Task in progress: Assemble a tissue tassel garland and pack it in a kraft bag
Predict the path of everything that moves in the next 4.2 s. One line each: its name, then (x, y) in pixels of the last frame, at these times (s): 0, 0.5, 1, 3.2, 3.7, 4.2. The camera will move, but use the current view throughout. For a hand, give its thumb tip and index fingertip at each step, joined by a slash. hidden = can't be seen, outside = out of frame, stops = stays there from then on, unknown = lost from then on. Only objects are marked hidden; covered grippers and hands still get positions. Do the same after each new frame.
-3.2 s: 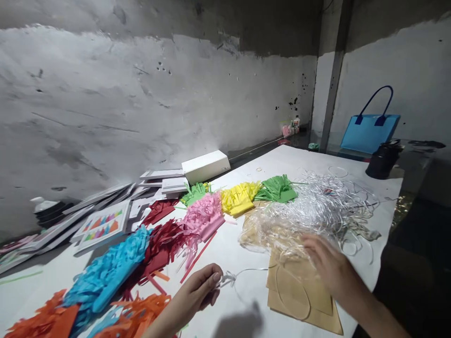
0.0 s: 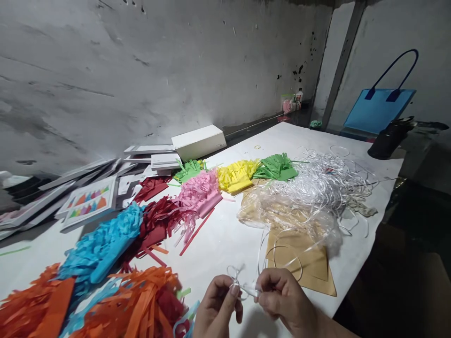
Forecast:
white ribbon string: (246, 287) (257, 293) (262, 281) (228, 244) (225, 264) (226, 233)
right hand: (257, 300)/(256, 300) (283, 279)/(273, 292) (270, 288)/(263, 301) (300, 218)/(297, 227) (217, 289)/(215, 264) (354, 203)/(352, 210)

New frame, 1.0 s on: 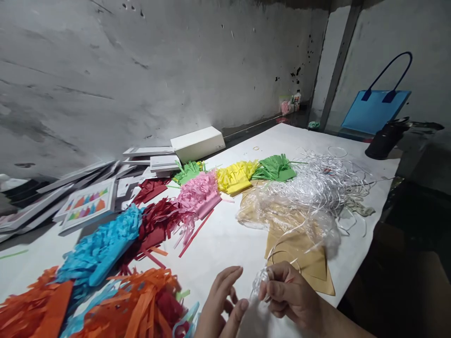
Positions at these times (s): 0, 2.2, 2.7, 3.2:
white ribbon string: (261, 282) (227, 245) (224, 265) (226, 234)
left hand: (248, 297)/(246, 273) (166, 259)/(179, 261) (189, 264)/(209, 263) (132, 248)/(143, 253)
right hand: (269, 288)/(262, 302) (299, 219)/(296, 227) (216, 291)/(214, 265) (351, 203)/(349, 210)

